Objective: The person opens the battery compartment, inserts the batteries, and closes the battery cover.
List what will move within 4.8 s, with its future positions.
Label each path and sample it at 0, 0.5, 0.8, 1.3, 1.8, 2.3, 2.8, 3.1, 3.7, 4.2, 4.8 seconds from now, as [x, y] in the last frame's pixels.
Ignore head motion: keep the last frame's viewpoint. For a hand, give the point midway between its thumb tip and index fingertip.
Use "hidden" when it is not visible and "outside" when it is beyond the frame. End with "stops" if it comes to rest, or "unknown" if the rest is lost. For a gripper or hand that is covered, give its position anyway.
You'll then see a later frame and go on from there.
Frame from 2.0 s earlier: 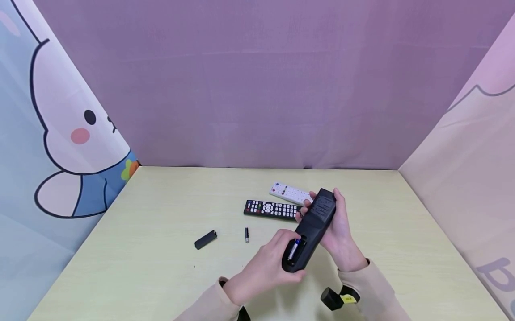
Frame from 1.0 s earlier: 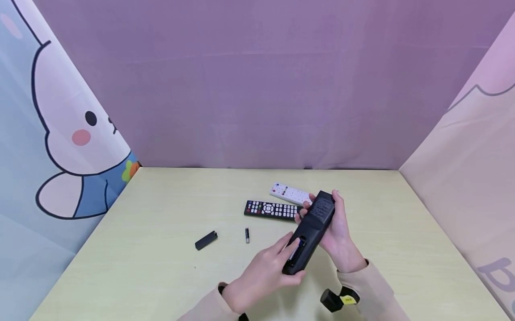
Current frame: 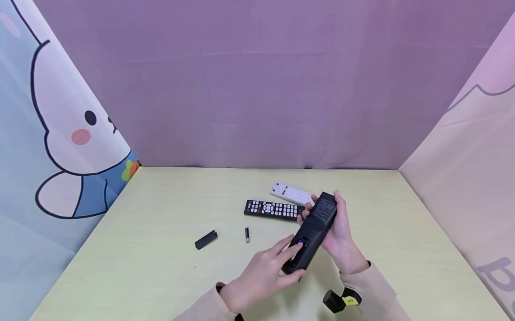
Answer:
small AAA battery: [247, 235] [247, 235] [247, 235] [247, 235] [247, 235] [246, 233] [245, 235] [245, 239] [254, 236] [261, 237] [264, 240]
left hand: [301, 258] [282, 246] [268, 240] [253, 236] [249, 234] [249, 236] [248, 242] [246, 243] [254, 241] [262, 242] [263, 240]

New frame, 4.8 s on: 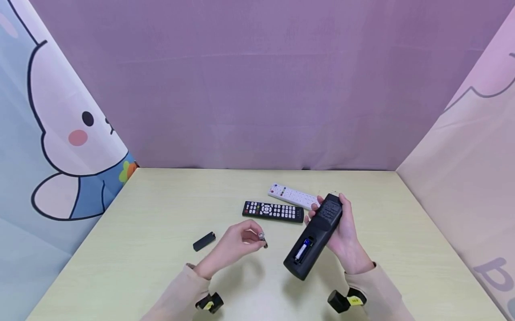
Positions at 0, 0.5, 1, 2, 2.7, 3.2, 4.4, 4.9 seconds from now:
large black remote control: [314, 235] [313, 236] [310, 234] [309, 234] [309, 234] [308, 234] stops
small AAA battery: [302, 250] [300, 250] [296, 249] stops
small AAA battery: [263, 241] [268, 243] [281, 251] [295, 254] stops
left hand: [262, 241] [268, 244] [279, 255] [292, 259] stops
right hand: [328, 195] [326, 195] [322, 193] [320, 193] [321, 193] [320, 193] stops

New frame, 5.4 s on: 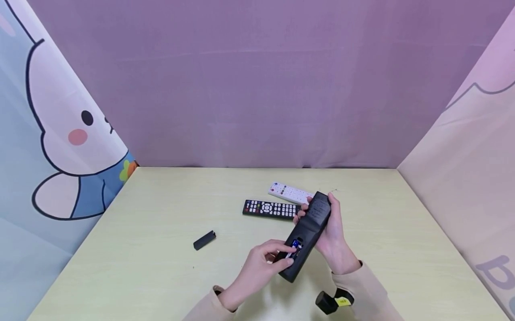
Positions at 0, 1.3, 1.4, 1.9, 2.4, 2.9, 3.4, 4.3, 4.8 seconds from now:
black battery cover: [204, 240] [204, 240] [204, 240] [205, 238] [206, 237] [206, 236] [207, 236] [208, 234] [212, 232]
left hand: [293, 255] [263, 253] [258, 252] [229, 240] [213, 237] [211, 237] [209, 237] [210, 236] [215, 233]

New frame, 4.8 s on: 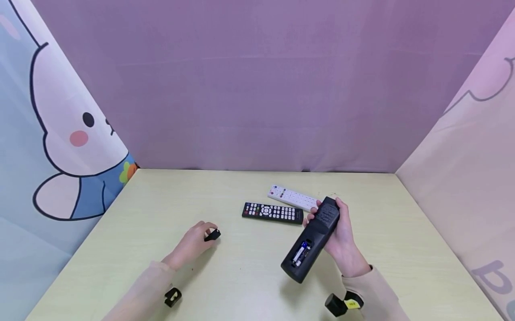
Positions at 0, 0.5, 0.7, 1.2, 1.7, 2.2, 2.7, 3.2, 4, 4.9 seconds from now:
black battery cover: [212, 235] [222, 236] [228, 239] [241, 240] [258, 238] [274, 239] [284, 241] [287, 244] [290, 245] [293, 245]
left hand: [215, 236] [225, 236] [231, 237] [245, 237] [260, 234] [273, 235] [285, 239] [289, 242] [291, 243] [295, 243]

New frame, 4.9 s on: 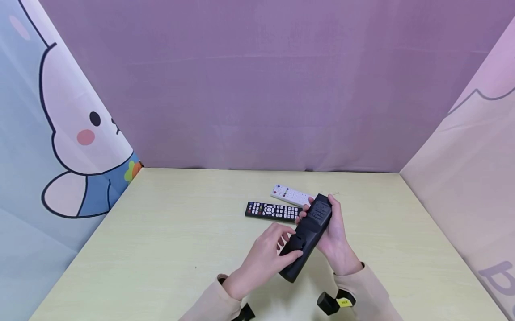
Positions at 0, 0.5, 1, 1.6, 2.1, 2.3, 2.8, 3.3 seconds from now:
left hand: [297, 244] [298, 245] [302, 247] [303, 266] [299, 268] [298, 267] [300, 265] [295, 262]

